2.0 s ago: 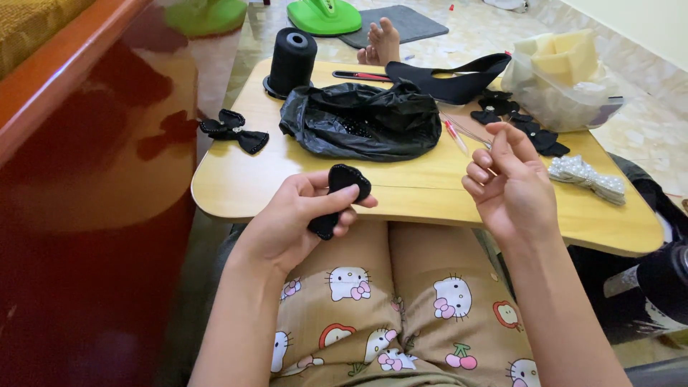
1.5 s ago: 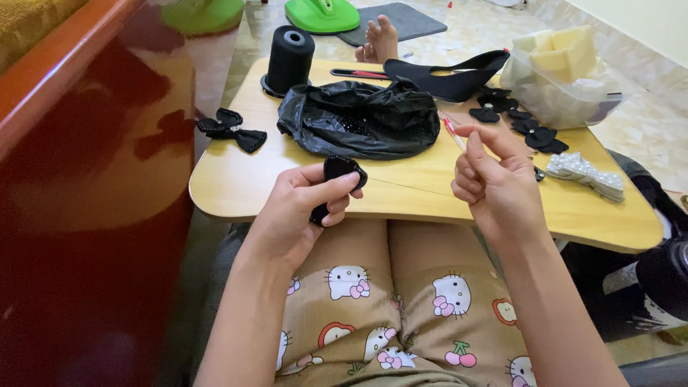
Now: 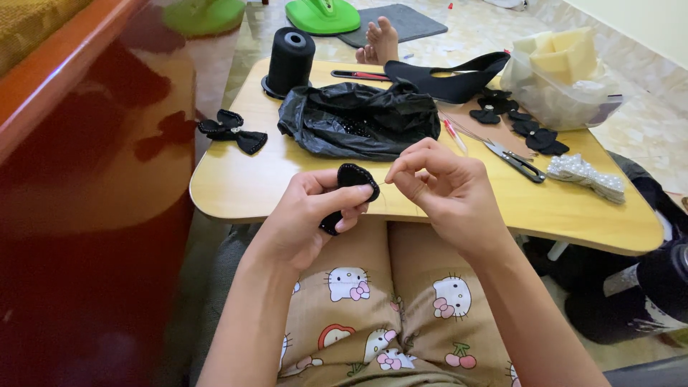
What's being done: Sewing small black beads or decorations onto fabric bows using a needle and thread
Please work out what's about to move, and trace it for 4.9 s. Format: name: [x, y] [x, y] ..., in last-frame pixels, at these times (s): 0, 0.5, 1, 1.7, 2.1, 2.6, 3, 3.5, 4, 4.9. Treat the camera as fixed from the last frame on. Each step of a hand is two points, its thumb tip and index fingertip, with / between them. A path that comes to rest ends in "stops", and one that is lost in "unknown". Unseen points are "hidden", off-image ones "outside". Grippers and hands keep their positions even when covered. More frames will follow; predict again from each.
black fabric bow with pearl center: [345, 199] [346, 201] [346, 201] [346, 201] [346, 200] [344, 200] [340, 199] [303, 190] [286, 197] [338, 198]
sewing needle with thread: [384, 182] [382, 185] [385, 184] [383, 185] [379, 184] [374, 182] [361, 184] [431, 138] [508, 114] [443, 148]
left hand: [370, 193]/[367, 194] [371, 193]/[368, 196] [371, 195]/[370, 197] [370, 194]/[367, 198] [371, 194]/[368, 196] [368, 191]/[367, 194] [367, 190]/[362, 199] [329, 190]/[310, 208] [311, 190]/[305, 203] [352, 184]/[362, 186]
right hand: [390, 173]/[385, 174] [387, 176]/[382, 176] [393, 173]/[391, 173] [388, 175]/[385, 175] [386, 177]/[381, 174] [384, 182]/[374, 171] [363, 194]/[358, 176] [437, 144]/[429, 137] [519, 117]/[502, 125] [448, 144]/[439, 150]

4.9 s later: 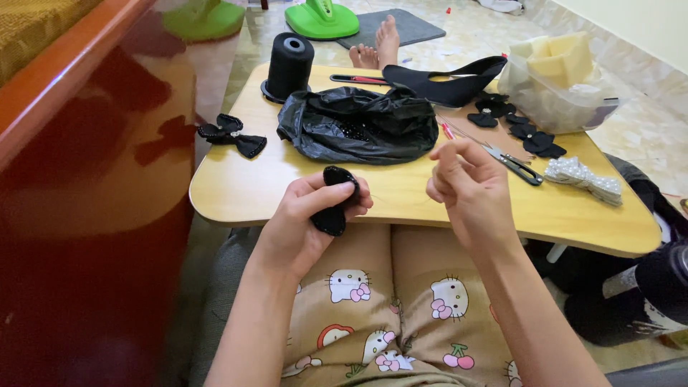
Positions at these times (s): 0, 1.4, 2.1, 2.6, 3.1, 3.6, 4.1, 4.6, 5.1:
black fabric bow with pearl center: [335, 200] [344, 219] [337, 204] [338, 197] [296, 178] [337, 184] [376, 201] [372, 205] [373, 212]
sewing needle with thread: [439, 151] [375, 204] [355, 203] [376, 175] [426, 150] [362, 174] [385, 169] [382, 170] [378, 175]
left hand: [349, 186]/[359, 188] [369, 208]/[375, 217] [361, 185]/[365, 191] [362, 173]/[362, 175] [310, 153]/[308, 156] [349, 158]/[344, 163] [381, 176]/[373, 157] [370, 170]/[371, 165] [371, 173]/[374, 170]
right hand: [444, 146]/[435, 152] [381, 191]/[376, 196] [357, 217]/[357, 179] [373, 177]/[380, 178] [432, 146]/[415, 162] [364, 180]/[362, 174] [392, 170]/[390, 168] [391, 171]/[390, 170] [388, 177]/[386, 178]

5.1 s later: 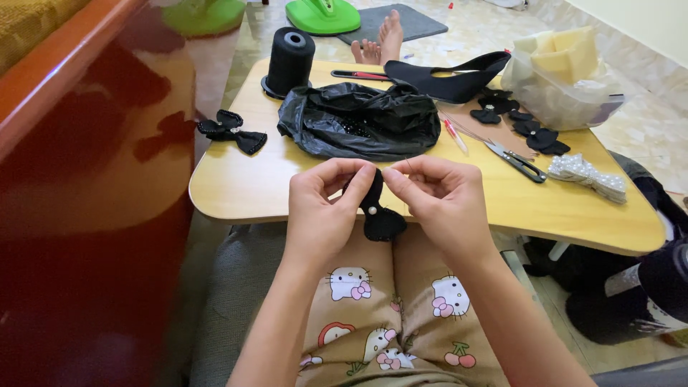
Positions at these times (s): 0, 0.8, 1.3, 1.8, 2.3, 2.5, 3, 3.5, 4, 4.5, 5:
black fabric bow with pearl center: [374, 207] [372, 210] [379, 205] [378, 211] [379, 214] [379, 217] [378, 220] [387, 219] [392, 219] [378, 215] [331, 206]
sewing needle with thread: [380, 170] [388, 168] [404, 173] [395, 173] [397, 176] [397, 176] [395, 180] [406, 179] [411, 179] [399, 176] [472, 129]
left hand: [372, 168]/[375, 165] [377, 177]/[380, 177] [388, 178]/[392, 183] [383, 177]/[388, 178] [383, 181]/[387, 188] [382, 180]/[386, 190] [379, 183]/[384, 193] [392, 186]/[393, 192] [396, 186]/[399, 193] [381, 181]/[384, 187] [329, 173]/[332, 184]
right hand: [389, 172]/[387, 173] [397, 165]/[393, 169] [416, 156]/[417, 170] [409, 158]/[406, 169] [411, 165]/[411, 177] [408, 165]/[410, 173] [407, 169]/[405, 175] [419, 165]/[416, 170] [424, 167]/[422, 171] [409, 167]/[405, 169] [481, 132]/[472, 133]

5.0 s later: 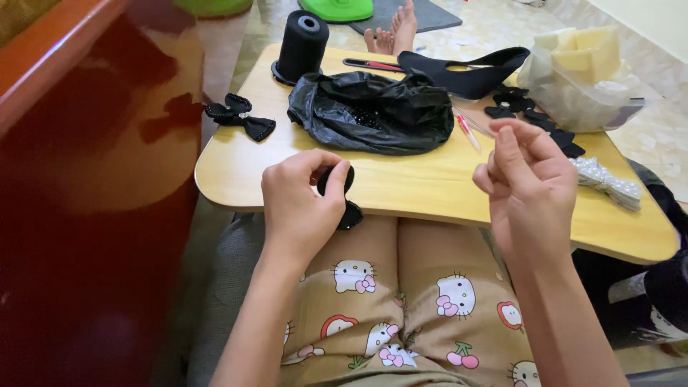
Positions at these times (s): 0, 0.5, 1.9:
black fabric bow with pearl center: [341, 198] [329, 198] [280, 162]
sewing needle with thread: [493, 126] [478, 139] [394, 107]
left hand: [342, 164]/[344, 176] [326, 164]/[329, 175] [370, 140]/[361, 137]
right hand: [503, 130]/[493, 129] [482, 143]/[465, 156] [395, 112]/[389, 113]

